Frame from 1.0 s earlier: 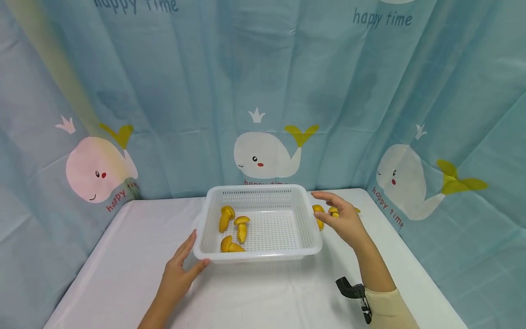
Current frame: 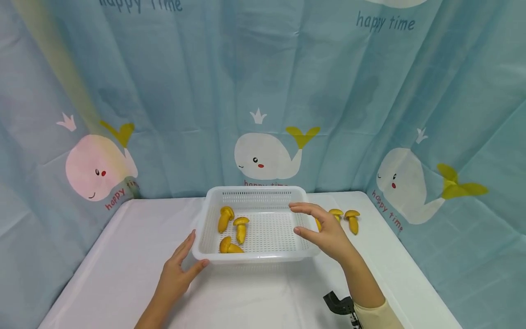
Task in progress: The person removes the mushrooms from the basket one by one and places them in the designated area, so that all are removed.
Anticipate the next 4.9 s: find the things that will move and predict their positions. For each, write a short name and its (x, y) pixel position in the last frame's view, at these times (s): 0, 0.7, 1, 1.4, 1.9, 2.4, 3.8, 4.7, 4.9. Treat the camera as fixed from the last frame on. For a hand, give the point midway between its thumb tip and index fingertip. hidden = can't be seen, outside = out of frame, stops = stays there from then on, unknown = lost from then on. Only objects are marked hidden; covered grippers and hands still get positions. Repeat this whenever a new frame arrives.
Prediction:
right hand: (288, 222) (267, 221) (254, 219) (237, 217) (218, 217) (212, 223) (218, 245) stops

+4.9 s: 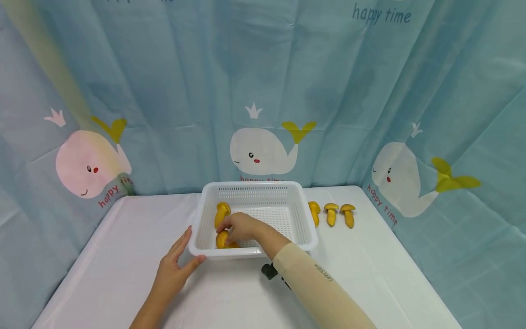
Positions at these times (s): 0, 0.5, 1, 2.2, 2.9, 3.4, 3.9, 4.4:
yellow mushroom: (225, 241) (222, 234) (226, 227) (272, 232) (287, 232) (300, 226) (314, 222) (322, 222)
right hand: (215, 241) (211, 230) (214, 219) (268, 224) (284, 224) (298, 218) (311, 213) (320, 212)

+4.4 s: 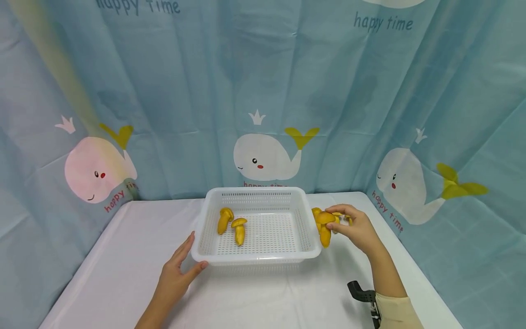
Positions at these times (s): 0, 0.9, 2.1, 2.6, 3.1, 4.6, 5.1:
yellow mushroom: (325, 228) (328, 237) (327, 246) stops
right hand: (323, 219) (323, 229) (322, 238) (325, 235) (320, 221) (228, 196) (229, 213)

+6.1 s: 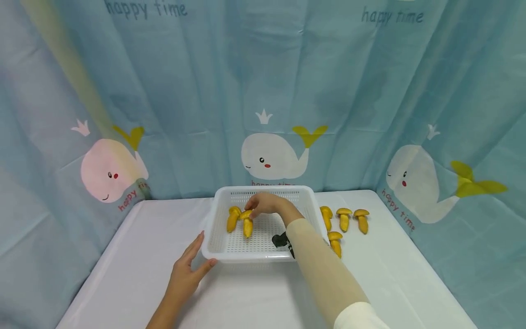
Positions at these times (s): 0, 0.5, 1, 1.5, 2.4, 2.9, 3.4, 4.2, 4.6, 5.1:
yellow mushroom: (247, 224) (247, 209) (280, 226) (317, 234) (351, 234) (354, 241) stops
right hand: (241, 216) (242, 200) (278, 216) (315, 224) (348, 225) (349, 232) (350, 236) (350, 236) (352, 225) (326, 207)

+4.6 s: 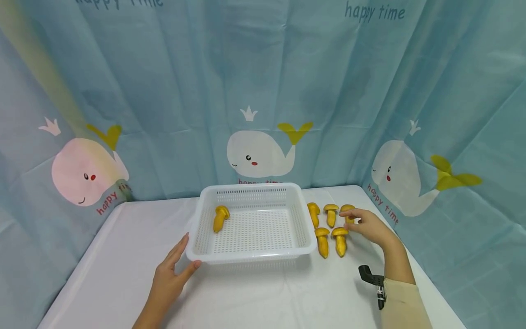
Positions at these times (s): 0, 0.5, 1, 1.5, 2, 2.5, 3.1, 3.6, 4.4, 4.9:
yellow mushroom: (220, 218) (220, 218) (220, 218) (220, 218) (220, 218) (220, 218) (218, 221) (218, 221) (218, 200) (219, 195)
right hand: (338, 221) (312, 204) (275, 180) (241, 178) (227, 198) (220, 207) (215, 214) (213, 214) (211, 192) (213, 184)

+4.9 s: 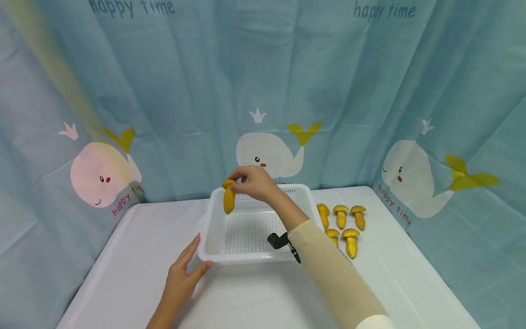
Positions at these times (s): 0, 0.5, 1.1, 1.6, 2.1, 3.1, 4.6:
yellow mushroom: (229, 196) (249, 207) (283, 226) (296, 234) (306, 231) (338, 222) (370, 235)
right hand: (223, 186) (245, 196) (281, 215) (295, 224) (304, 221) (334, 212) (364, 224)

